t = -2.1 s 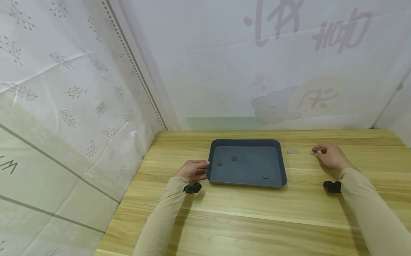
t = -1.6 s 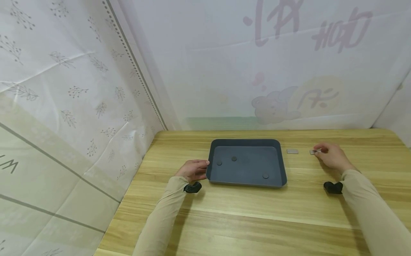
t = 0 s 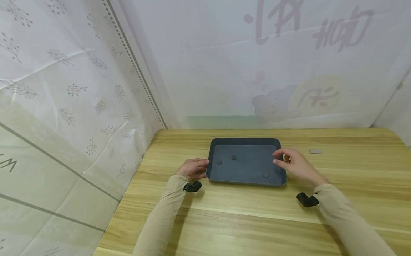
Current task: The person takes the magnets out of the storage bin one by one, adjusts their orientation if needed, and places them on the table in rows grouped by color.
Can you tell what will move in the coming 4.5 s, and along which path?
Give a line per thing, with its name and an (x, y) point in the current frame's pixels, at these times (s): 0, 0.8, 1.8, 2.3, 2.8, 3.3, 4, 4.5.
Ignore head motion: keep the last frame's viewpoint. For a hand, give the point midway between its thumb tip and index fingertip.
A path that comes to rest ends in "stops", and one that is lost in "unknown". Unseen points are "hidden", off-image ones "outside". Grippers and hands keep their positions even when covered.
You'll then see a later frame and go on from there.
right hand: (269, 159) (264, 171) (261, 178) (261, 177) (261, 177) (261, 178) (261, 176) (260, 174)

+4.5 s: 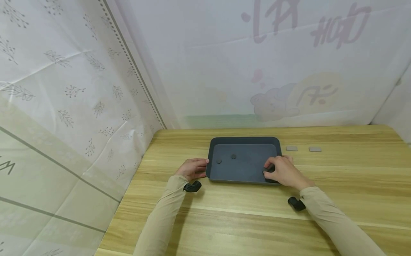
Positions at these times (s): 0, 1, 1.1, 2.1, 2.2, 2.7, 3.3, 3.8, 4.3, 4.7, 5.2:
dark gray round magnet: (265, 170) (265, 165) (266, 165) (272, 163) (274, 162) (281, 159) (290, 158) stops
right hand: (260, 173) (260, 167) (260, 167) (266, 164) (267, 163) (275, 160) (284, 160) stops

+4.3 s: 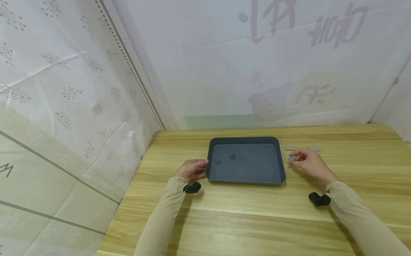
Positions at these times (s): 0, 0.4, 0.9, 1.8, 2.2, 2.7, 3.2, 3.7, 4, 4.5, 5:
right hand: (286, 160) (286, 159) (285, 159) (285, 159) (286, 159) (285, 158) (285, 153) (271, 145) (256, 150) (238, 158) (232, 159)

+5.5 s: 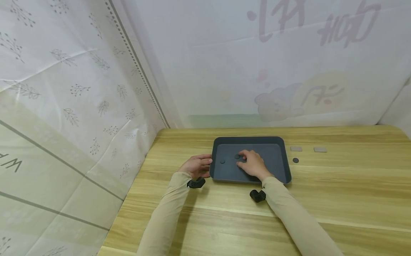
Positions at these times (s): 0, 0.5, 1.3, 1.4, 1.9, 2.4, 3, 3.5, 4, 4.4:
dark gray round magnet: (237, 156) (237, 156) (239, 162) (239, 162) (239, 162) stops
right hand: (233, 159) (232, 159) (232, 163) (232, 163) (232, 164) (232, 164) (232, 165) stops

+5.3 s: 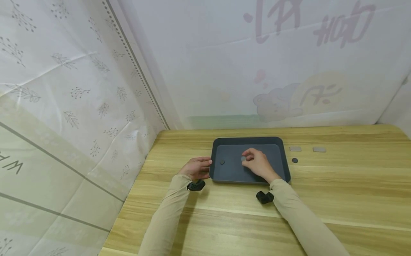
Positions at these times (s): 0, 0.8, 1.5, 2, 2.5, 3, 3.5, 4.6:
dark gray round magnet: (243, 159) (249, 159) (255, 158) (261, 155) (269, 153) (279, 151) (289, 149) (301, 150)
right hand: (238, 160) (243, 160) (249, 159) (255, 156) (263, 154) (273, 151) (283, 149) (295, 151)

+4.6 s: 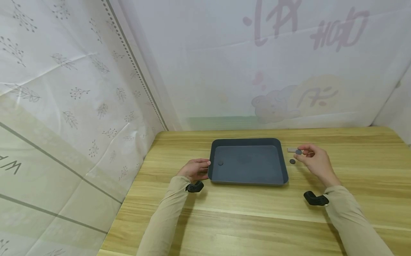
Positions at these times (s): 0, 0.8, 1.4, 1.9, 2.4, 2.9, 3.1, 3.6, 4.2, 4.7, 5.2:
dark gray round magnet: (299, 151) (304, 154) (304, 158) stops
right hand: (293, 152) (298, 154) (298, 159) stops

